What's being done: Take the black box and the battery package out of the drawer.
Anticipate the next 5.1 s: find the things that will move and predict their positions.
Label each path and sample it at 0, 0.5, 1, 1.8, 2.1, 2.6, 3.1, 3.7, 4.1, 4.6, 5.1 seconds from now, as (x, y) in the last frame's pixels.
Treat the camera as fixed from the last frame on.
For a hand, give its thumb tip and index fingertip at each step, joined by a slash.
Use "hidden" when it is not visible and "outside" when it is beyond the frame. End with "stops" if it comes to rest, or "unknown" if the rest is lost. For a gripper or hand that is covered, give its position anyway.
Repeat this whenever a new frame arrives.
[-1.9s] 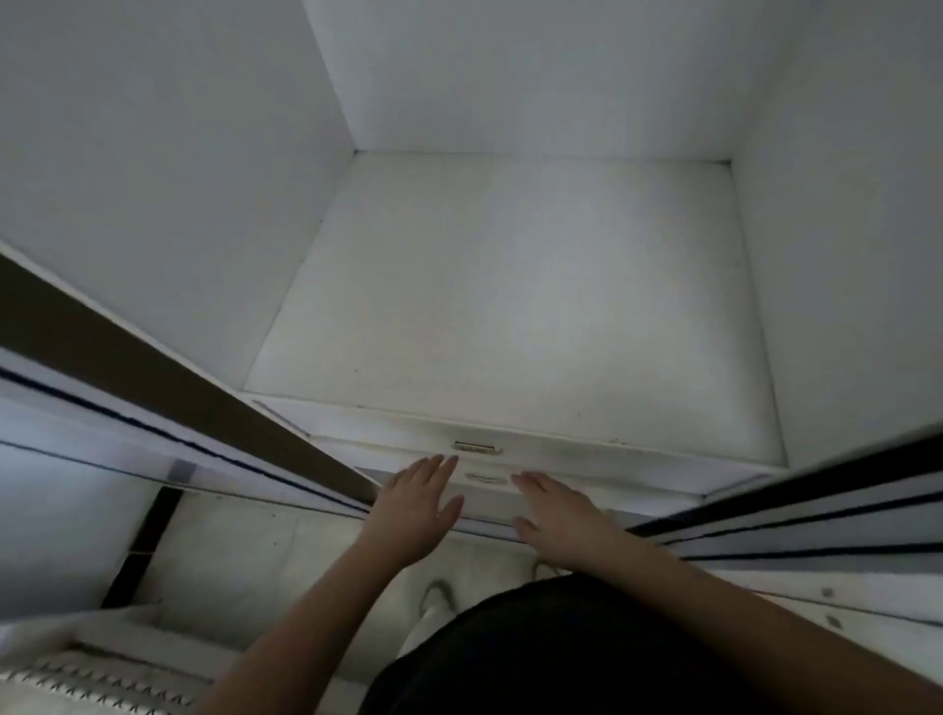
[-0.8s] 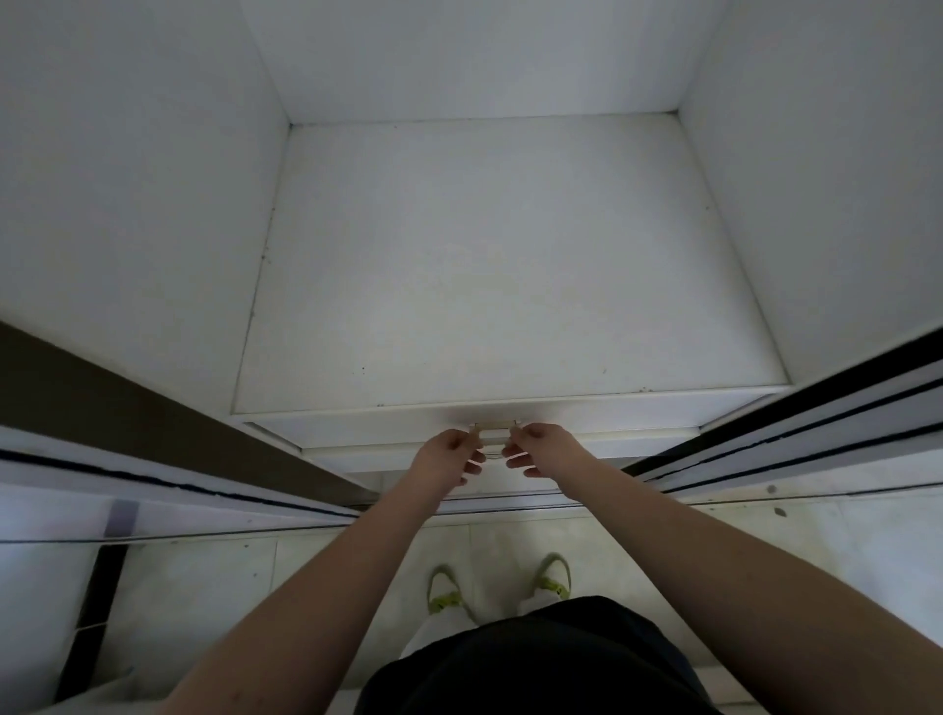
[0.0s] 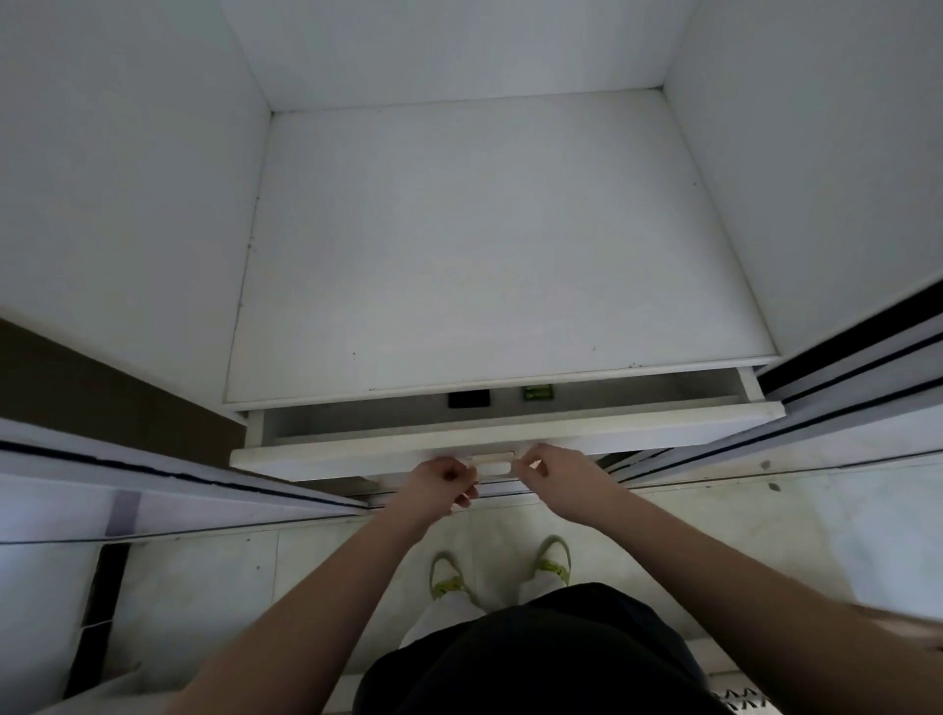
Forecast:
white drawer with metal handle: (498, 427) (512, 432) (522, 456) (500, 475) stops
black box (outer sleeve): (469, 397) (469, 397) (469, 397) (478, 427) (480, 433) (485, 436) (485, 440) (551, 446) (695, 488) outside outside
green battery package: (538, 392) (538, 392) (538, 392) (549, 419) (544, 421) (533, 421) (556, 434) (653, 488) (848, 563) outside outside
left hand: (473, 468)/(473, 484) (498, 451)/(496, 465) (485, 470)/(477, 482) (488, 428)/(442, 422) (495, 446)/(439, 427) (497, 455)/(461, 434) (486, 458)/(473, 435) (535, 451)/(541, 419) (652, 480)/(669, 438) (942, 592)/outside outside
right hand: (512, 459)/(519, 468) (563, 437)/(561, 444) (566, 436)/(568, 447) (533, 422)/(571, 417) (532, 423)/(571, 422) (525, 425)/(557, 418) (539, 431)/(545, 436) (629, 463)/(632, 462) (765, 487)/(743, 489) outside outside

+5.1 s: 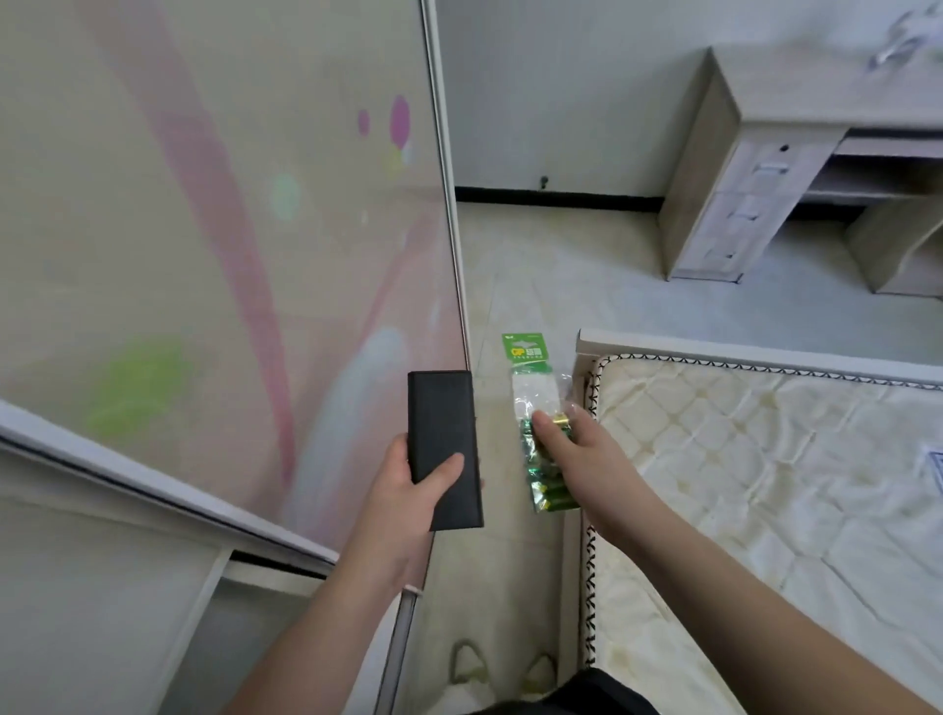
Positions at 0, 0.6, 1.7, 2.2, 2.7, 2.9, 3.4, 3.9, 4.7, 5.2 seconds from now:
black box (outer sleeve): (445, 450) (523, 306) (596, 102) (584, 64) (647, 20) (671, 9) outside outside outside outside
green battery package: (542, 422) (601, 293) (672, 80) (639, 47) (697, 6) outside outside outside outside outside
left hand: (460, 460)/(450, 434) (519, 290)/(525, 284) (595, 77)/(597, 81) (584, 48)/(588, 52) (649, 3)/(653, 8) outside/(677, 0) outside outside outside outside
right hand: (533, 410)/(531, 428) (598, 275)/(592, 286) (667, 67)/(658, 87) (637, 34)/(632, 47) outside/(692, 5) outside outside outside outside outside

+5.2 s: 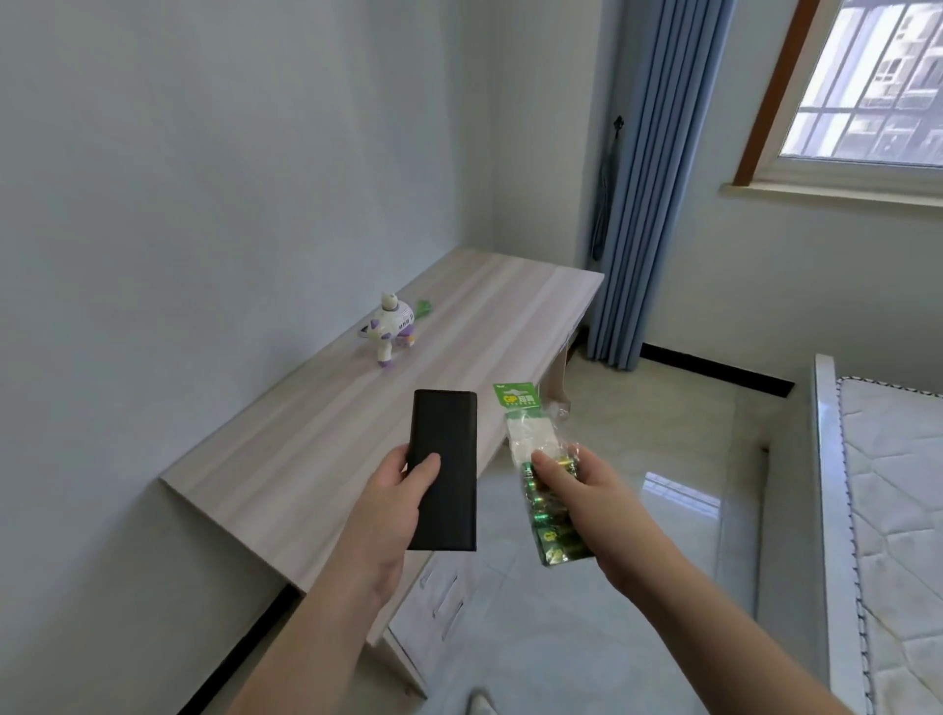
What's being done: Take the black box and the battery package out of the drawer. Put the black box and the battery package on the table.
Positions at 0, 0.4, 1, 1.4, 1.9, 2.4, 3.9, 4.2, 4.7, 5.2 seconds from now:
black box (outer sleeve): (443, 470) (453, 364) (504, 334) (477, 354) (444, 386) (441, 385) (459, 347) (450, 354) (435, 360) (431, 365)
green battery package: (544, 473) (522, 358) (561, 309) (530, 307) (479, 337) (473, 346) (468, 323) stops
left hand: (434, 450)/(440, 444) (448, 353)/(452, 349) (502, 327)/(500, 325) (478, 349)/(471, 349) (444, 381)/(436, 384) (445, 382)/(432, 385) (451, 342)/(439, 345) (440, 358)/(436, 370) (426, 372)/(420, 381) (414, 374)/(411, 382)
right hand: (534, 450)/(531, 454) (519, 353)/(519, 359) (554, 314)/(552, 320) (521, 315)/(519, 322) (478, 346)/(479, 348) (473, 359)/(479, 358) (460, 331)/(452, 339) (455, 334)/(448, 340) (447, 344)/(442, 340) (442, 343)/(439, 348)

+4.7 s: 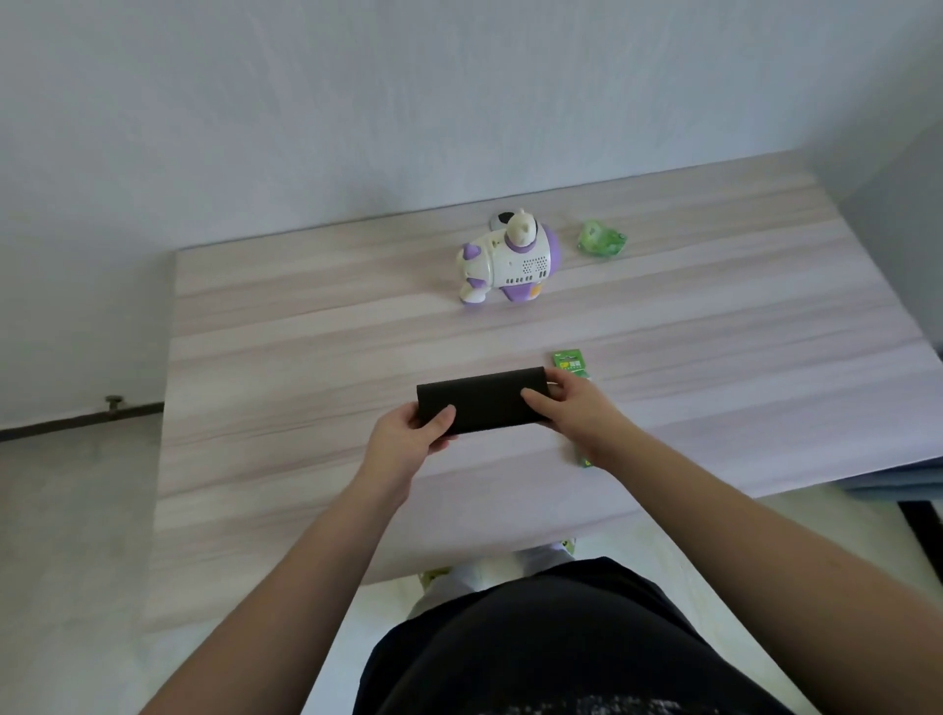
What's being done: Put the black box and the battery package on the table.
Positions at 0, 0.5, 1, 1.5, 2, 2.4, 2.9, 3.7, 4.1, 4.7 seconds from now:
black box (outer sleeve): (483, 401) (474, 399) (468, 401) (463, 406) (472, 431) (480, 437) (474, 445) (471, 445) (469, 447) (443, 472)
black screwdriver bit tray: hidden (532, 395) (533, 387) (530, 369) (527, 378) (521, 373) (518, 382) (513, 384) (507, 381) (538, 388)
left hand: (450, 411)/(444, 406) (435, 397)/(432, 396) (439, 398)/(439, 398) (438, 415)/(435, 415) (463, 389)/(463, 398) (492, 410)/(478, 423) (487, 418)/(465, 441) (478, 419)/(452, 437) (475, 421)/(448, 444) (453, 449)/(430, 463)
right hand: (522, 392)/(523, 379) (521, 381)/(514, 379) (535, 369)/(525, 373) (520, 380)/(507, 376) (514, 396)/(514, 384) (528, 373)/(514, 375) (527, 378)/(515, 382) (528, 378)/(516, 384) (525, 370)/(516, 377) (569, 358)/(558, 363)

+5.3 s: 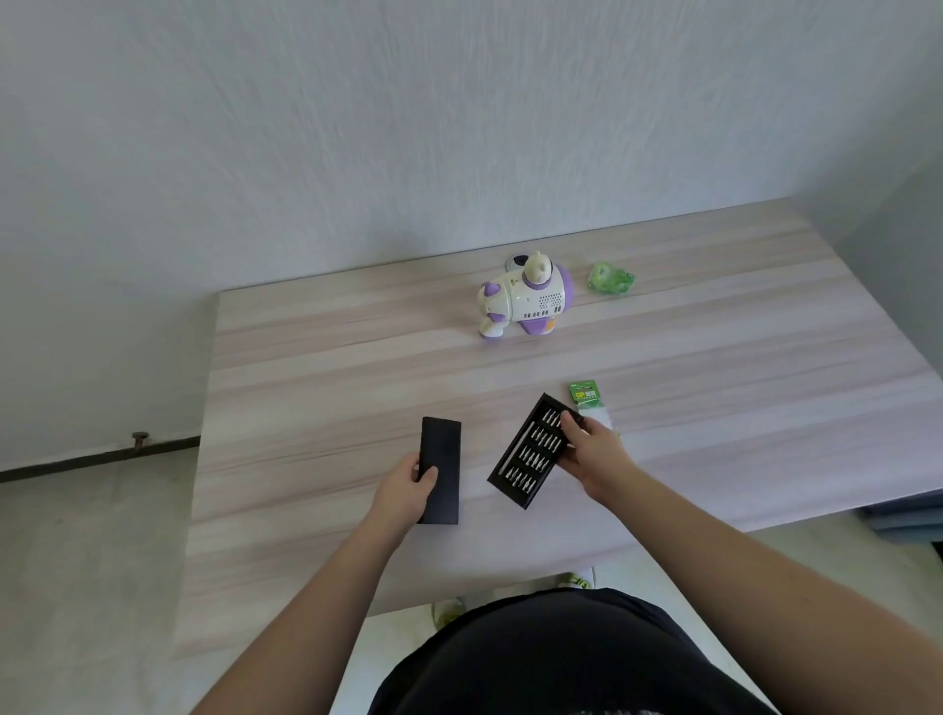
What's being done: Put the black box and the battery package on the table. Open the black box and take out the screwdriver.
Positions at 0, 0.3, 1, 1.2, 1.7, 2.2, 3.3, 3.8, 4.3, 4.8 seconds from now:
black box (outer sleeve): (438, 470) (419, 476) (404, 470) (403, 469) (406, 454) (399, 460) stops
black screwdriver bit tray: (535, 450) (527, 469) (475, 464) stops
silver screwdriver handle: (517, 448) (509, 468) (458, 467) stops
left hand: (433, 468)/(435, 460) (415, 478)/(401, 452) (397, 481)/(388, 443) (395, 480)/(388, 444) (435, 484)/(429, 448) (469, 494)/(447, 440) (473, 497)/(449, 441) (475, 500)/(450, 443) (476, 498)/(451, 441) (470, 490)/(448, 445)
right hand: (561, 417)/(552, 421) (549, 430)/(542, 433) (498, 458)/(500, 439) (490, 455)/(494, 438) (482, 460)/(474, 442) (477, 454)/(469, 438) (471, 446)/(473, 441) (471, 448)/(474, 444) (470, 448)/(474, 448) (478, 449)/(480, 448)

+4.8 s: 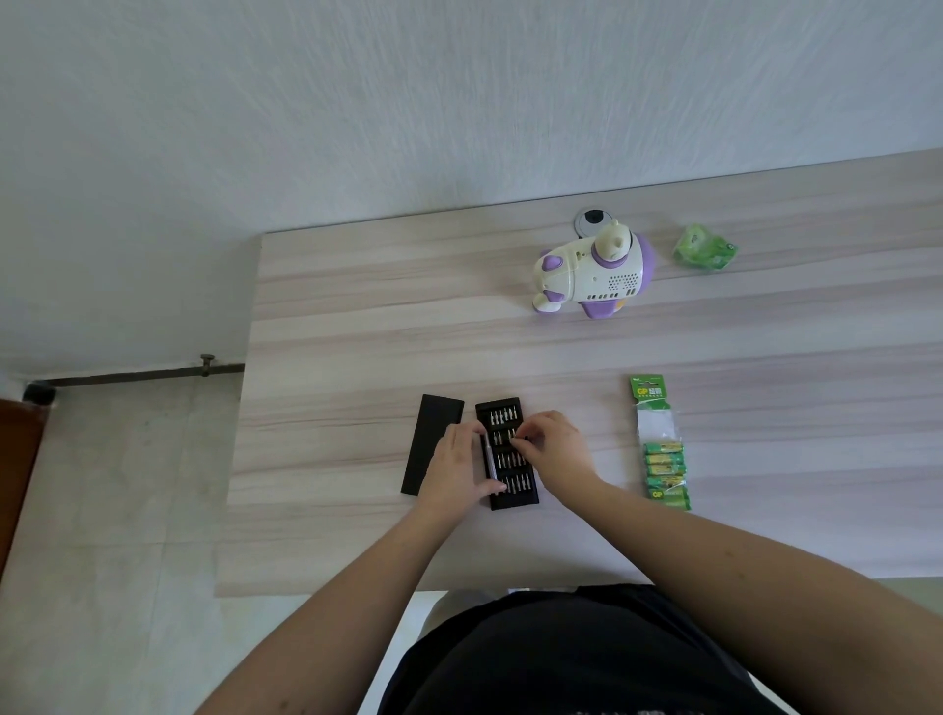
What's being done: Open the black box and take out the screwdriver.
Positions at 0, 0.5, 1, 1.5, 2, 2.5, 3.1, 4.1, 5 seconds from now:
black screwdriver bit tray: (507, 453) (503, 456) (503, 458) (499, 465) (496, 465) (495, 470) (484, 473) stops
silver screwdriver handle: (489, 457) (487, 453) (487, 451) (482, 466) (481, 468) (481, 476) (470, 474) (472, 396) (412, 418)
small metal screwdriver bit: (513, 435) (526, 448) hidden hidden hidden hidden hidden (485, 387) (438, 416)
left hand: (502, 485)/(484, 433) (486, 471)/(476, 432) (492, 462)/(490, 417) (490, 469)/(483, 440) (489, 479)/(481, 436) (488, 476)/(476, 448) (473, 453)/(467, 429) (468, 397)/(472, 388) (429, 426)/(424, 411)
right hand: (515, 441)/(518, 440) (526, 447)/(529, 448) (524, 453)/(527, 455) (518, 455)/(520, 458) (514, 458)/(516, 461) (515, 457)/(516, 461) (514, 470)/(514, 474) (501, 382)/(491, 387) (449, 413)/(447, 410)

